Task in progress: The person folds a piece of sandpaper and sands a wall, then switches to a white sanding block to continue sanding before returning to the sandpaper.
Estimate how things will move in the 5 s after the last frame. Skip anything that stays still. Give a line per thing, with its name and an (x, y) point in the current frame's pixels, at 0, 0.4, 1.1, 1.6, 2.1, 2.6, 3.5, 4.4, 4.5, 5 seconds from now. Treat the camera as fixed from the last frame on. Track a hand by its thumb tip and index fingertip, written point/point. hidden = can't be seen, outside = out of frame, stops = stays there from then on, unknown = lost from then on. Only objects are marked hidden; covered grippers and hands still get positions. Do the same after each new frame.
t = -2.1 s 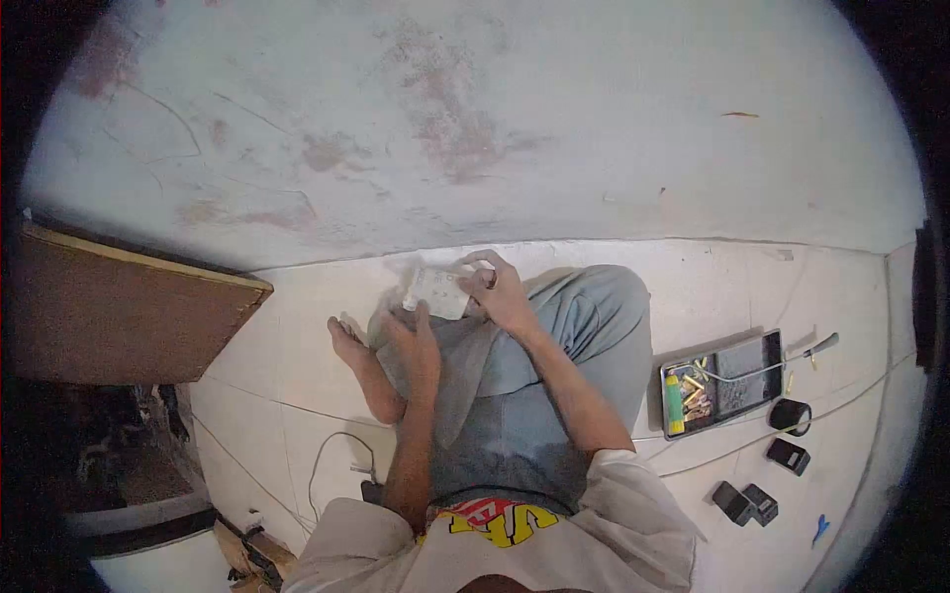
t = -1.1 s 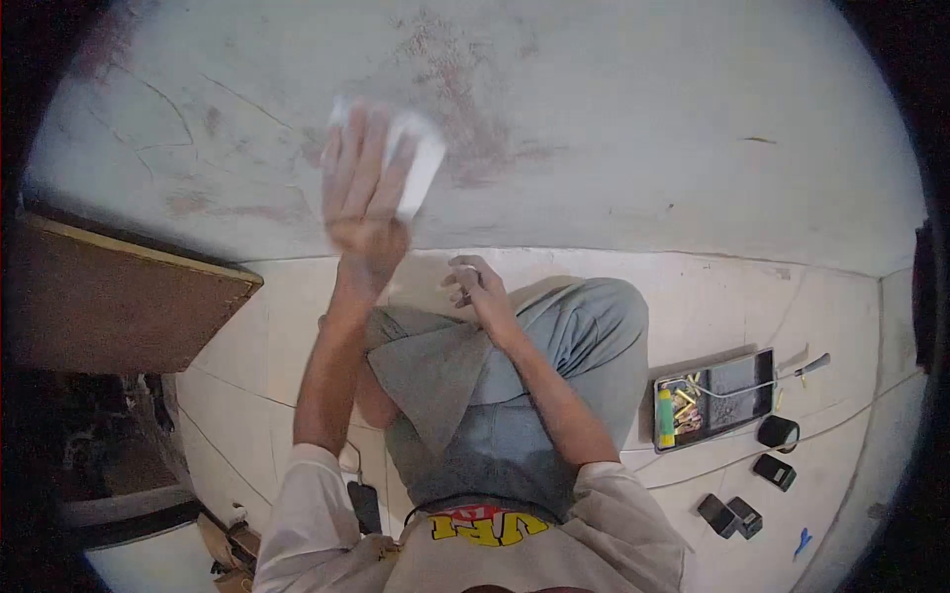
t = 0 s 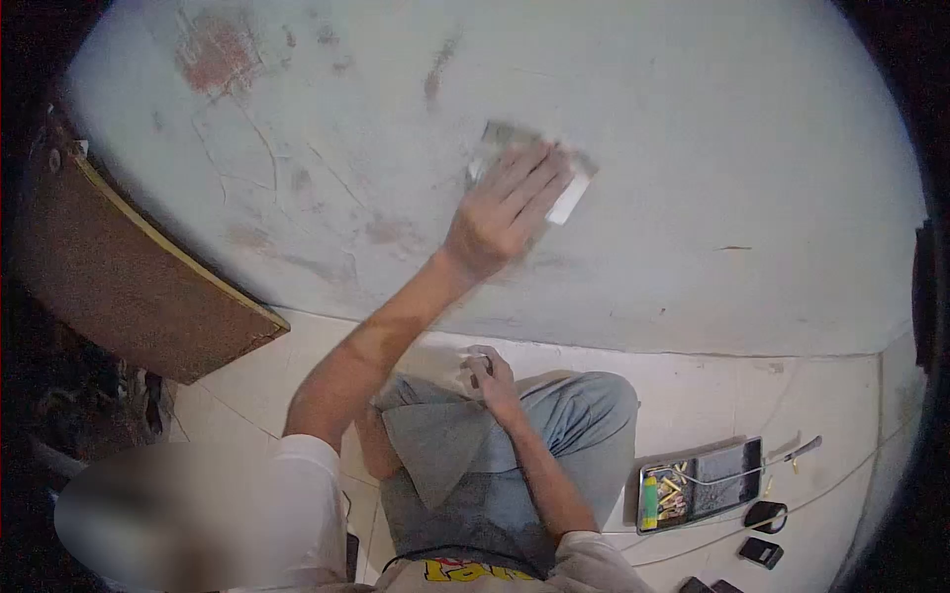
reddish sandpaper with white backing: (533, 172) (534, 149) (511, 231) (506, 234) (503, 231) (510, 233) (533, 171) (510, 166) (518, 192) (504, 156)
left hand: (547, 208)/(563, 171) (549, 191)/(563, 147) (522, 245)/(534, 211) (517, 243)/(530, 212) (520, 241)/(532, 210) (526, 245)/(539, 212) (546, 203)/(556, 164) (517, 219)/(546, 182) (524, 228)/(545, 193) (528, 213)/(543, 170)

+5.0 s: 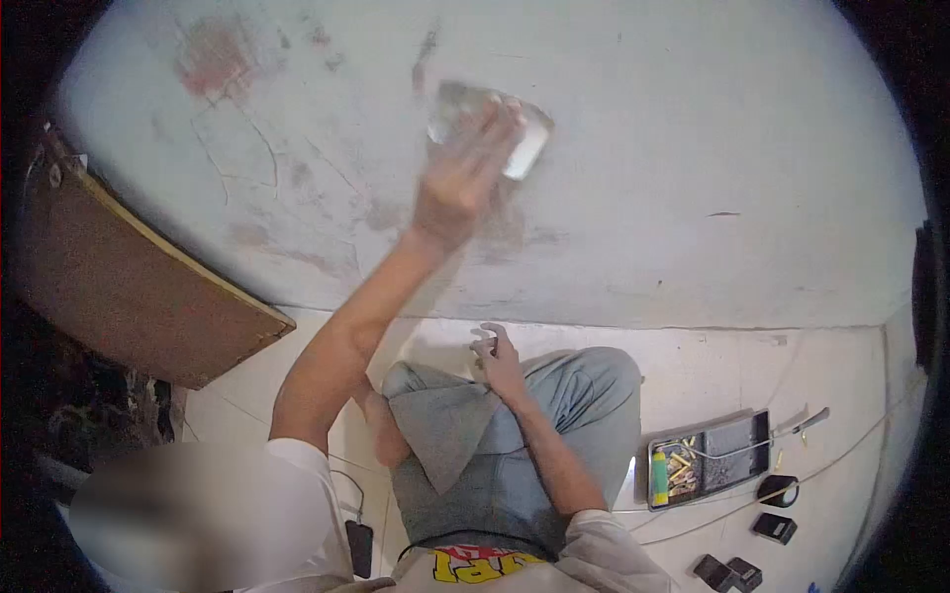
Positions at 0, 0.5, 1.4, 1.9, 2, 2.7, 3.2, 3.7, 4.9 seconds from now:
reddish sandpaper with white backing: (490, 130) (502, 150) (524, 237) (529, 248) (505, 173) (517, 159) (506, 142) (515, 150) (530, 264)
left hand: (517, 184)/(528, 141) (518, 193)/(529, 152) (522, 241)/(543, 214) (523, 255)/(546, 229) (512, 214)/(532, 178) (526, 202)/(537, 161) (517, 189)/(529, 142) (523, 187)/(536, 141) (525, 268)/(548, 241)

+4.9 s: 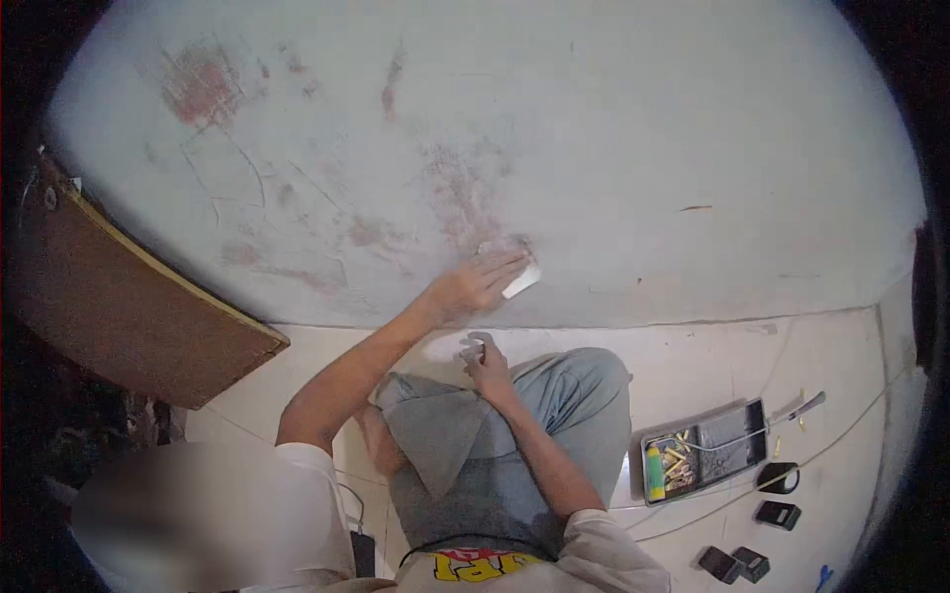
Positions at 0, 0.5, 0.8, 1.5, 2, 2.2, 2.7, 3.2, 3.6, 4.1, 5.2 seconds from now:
reddish sandpaper with white backing: (508, 268) (505, 257) (469, 113) (505, 231) (518, 235) (506, 246) (501, 239) (505, 262) (505, 244) (511, 231) (507, 271)
left hand: (504, 273)/(524, 246) (495, 257)/(520, 232) (493, 162)/(497, 110) (495, 242)/(514, 211) (509, 253)/(527, 222) (500, 260)/(521, 229) (489, 248)/(509, 212) (496, 270)/(519, 243) (491, 260)/(510, 226) (500, 245)/(517, 211) (504, 277)/(526, 252)

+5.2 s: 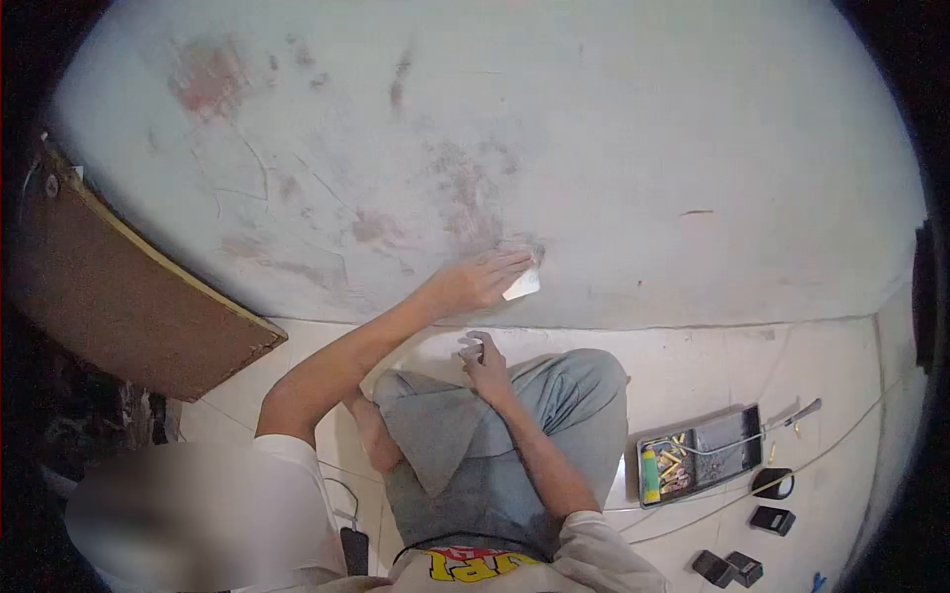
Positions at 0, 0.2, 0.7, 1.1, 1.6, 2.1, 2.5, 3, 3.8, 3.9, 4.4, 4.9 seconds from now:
reddish sandpaper with white backing: (509, 271) (472, 156) (460, 128) (507, 250) (509, 247) (509, 241) (510, 268) (508, 265) (467, 134) (482, 169) (486, 163) (492, 180)
left hand: (505, 278)/(529, 253) (482, 210)/(492, 165) (475, 175)/(465, 121) (496, 252)/(518, 223) (499, 250)/(525, 218) (496, 243)/(519, 212) (499, 269)/(520, 241) (499, 269)/(515, 239) (474, 189)/(485, 145) (489, 218)/(495, 174) (480, 204)/(491, 160) (485, 218)/(496, 174)

